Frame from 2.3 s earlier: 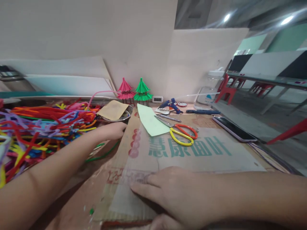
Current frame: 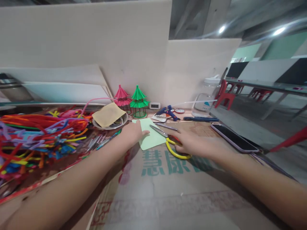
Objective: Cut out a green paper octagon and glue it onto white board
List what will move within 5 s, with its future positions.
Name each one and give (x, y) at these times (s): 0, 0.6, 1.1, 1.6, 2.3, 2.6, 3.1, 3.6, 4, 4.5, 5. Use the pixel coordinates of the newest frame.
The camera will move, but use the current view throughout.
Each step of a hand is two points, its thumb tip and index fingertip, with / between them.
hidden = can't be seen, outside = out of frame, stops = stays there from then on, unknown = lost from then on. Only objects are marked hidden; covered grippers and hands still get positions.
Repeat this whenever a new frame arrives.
light green paper with octagon drawing: hidden (147, 132) (141, 108) (170, 134) (153, 92) (154, 93) (153, 96) (155, 98) (157, 98) (158, 101) (159, 102)
scissors with yellow and red handles: (171, 141) (159, 138) (181, 125) (218, 123) (191, 142) stops
right hand: (176, 146)/(166, 136) (164, 144)/(159, 134) (173, 135)/(173, 120) (189, 123)/(189, 113) (186, 146)/(175, 140) (186, 144)/(175, 140) (182, 144)/(176, 142) (182, 147)/(177, 144) (186, 144)/(177, 143) (185, 142)/(180, 144) (185, 144)/(177, 143)

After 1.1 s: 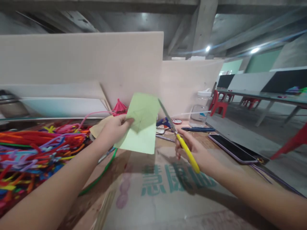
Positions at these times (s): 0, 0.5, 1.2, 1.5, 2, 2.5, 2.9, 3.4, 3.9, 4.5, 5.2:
light green paper with octagon drawing: (141, 123) (169, 151) (153, 114) (154, 114) (153, 116) (155, 118) (157, 119) (157, 121) (158, 121) stops
scissors with yellow and red handles: (180, 138) (215, 137) (190, 156) (191, 156) (189, 156) (190, 157) (192, 156) stops
left hand: (132, 120)/(133, 123) (161, 137)/(159, 143) (136, 116)/(136, 126) (138, 116)/(140, 123) (139, 116)/(141, 124) (137, 118)/(138, 126) (139, 120)/(138, 130) (143, 119)/(143, 127) unknown
right hand: (173, 149)/(172, 133) (187, 137)/(187, 127) (186, 161)/(175, 155) (186, 159)/(175, 154) (182, 159)/(176, 156) (183, 163)/(177, 158) (186, 159)/(177, 158) (185, 157)/(180, 159) (185, 159)/(177, 158) (186, 157)/(176, 156) (186, 156)/(177, 155)

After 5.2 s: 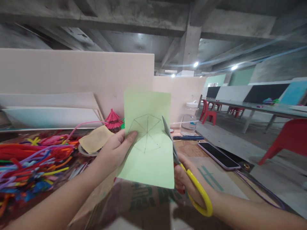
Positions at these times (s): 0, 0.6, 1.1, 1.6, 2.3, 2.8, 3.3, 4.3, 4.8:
light green paper with octagon drawing: (147, 135) (147, 136) (147, 136) (147, 136) (147, 136) (145, 136) (143, 143) (141, 146) (141, 147)
left hand: (139, 132)/(142, 133) (139, 132)/(142, 134) (139, 132)/(141, 137) (139, 131)/(141, 135) (139, 132)/(140, 138) (138, 131)/(137, 139) (134, 133)/(132, 138) (136, 137)/(132, 142) (136, 137)/(133, 143)

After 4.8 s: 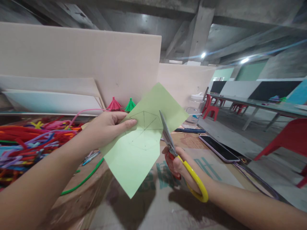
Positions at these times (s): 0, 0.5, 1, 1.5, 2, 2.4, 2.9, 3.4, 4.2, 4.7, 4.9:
light green paper with octagon drawing: (143, 134) (142, 135) (142, 135) (141, 135) (141, 135) (140, 135) (140, 136) (159, 123) (138, 124) (131, 132) (130, 133)
left hand: (139, 124)/(135, 130) (140, 124)/(133, 131) (139, 124)/(134, 132) (139, 125)/(134, 131) (139, 124)/(134, 131) (138, 124)/(132, 131) (138, 123)/(133, 131) (136, 147)/(143, 140) (127, 108)/(121, 110) (124, 112)/(120, 116) (124, 113)/(120, 116)

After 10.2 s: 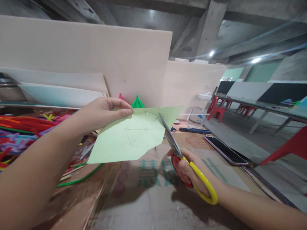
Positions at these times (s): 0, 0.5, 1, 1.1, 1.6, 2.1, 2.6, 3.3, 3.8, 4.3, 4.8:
light green paper with octagon drawing: (136, 132) (136, 132) (135, 133) (135, 133) (135, 133) (135, 133) (136, 134) (124, 137) (148, 159) (155, 141) (146, 114)
scissors with yellow and red handles: (183, 158) (183, 158) (183, 159) (183, 159) (183, 158) (183, 158) (182, 158) (195, 157) (174, 139) (187, 145) (209, 166)
left hand: (136, 112)/(130, 115) (135, 113)/(130, 115) (135, 114)/(130, 115) (135, 114)/(130, 114) (134, 115)/(130, 115) (135, 113)/(131, 115) (136, 114)/(132, 116) (127, 116)/(124, 119) (145, 116)/(146, 123) (155, 153)/(152, 161) (147, 125)/(147, 133)
right hand: (178, 161)/(168, 157) (178, 161)/(168, 158) (177, 161)/(168, 158) (178, 162)/(168, 158) (178, 161)/(168, 157) (177, 161)/(168, 158) (177, 161)/(167, 158) (173, 157)/(169, 149) (166, 147)/(164, 137) (171, 147)/(175, 139) (204, 163)/(188, 160)

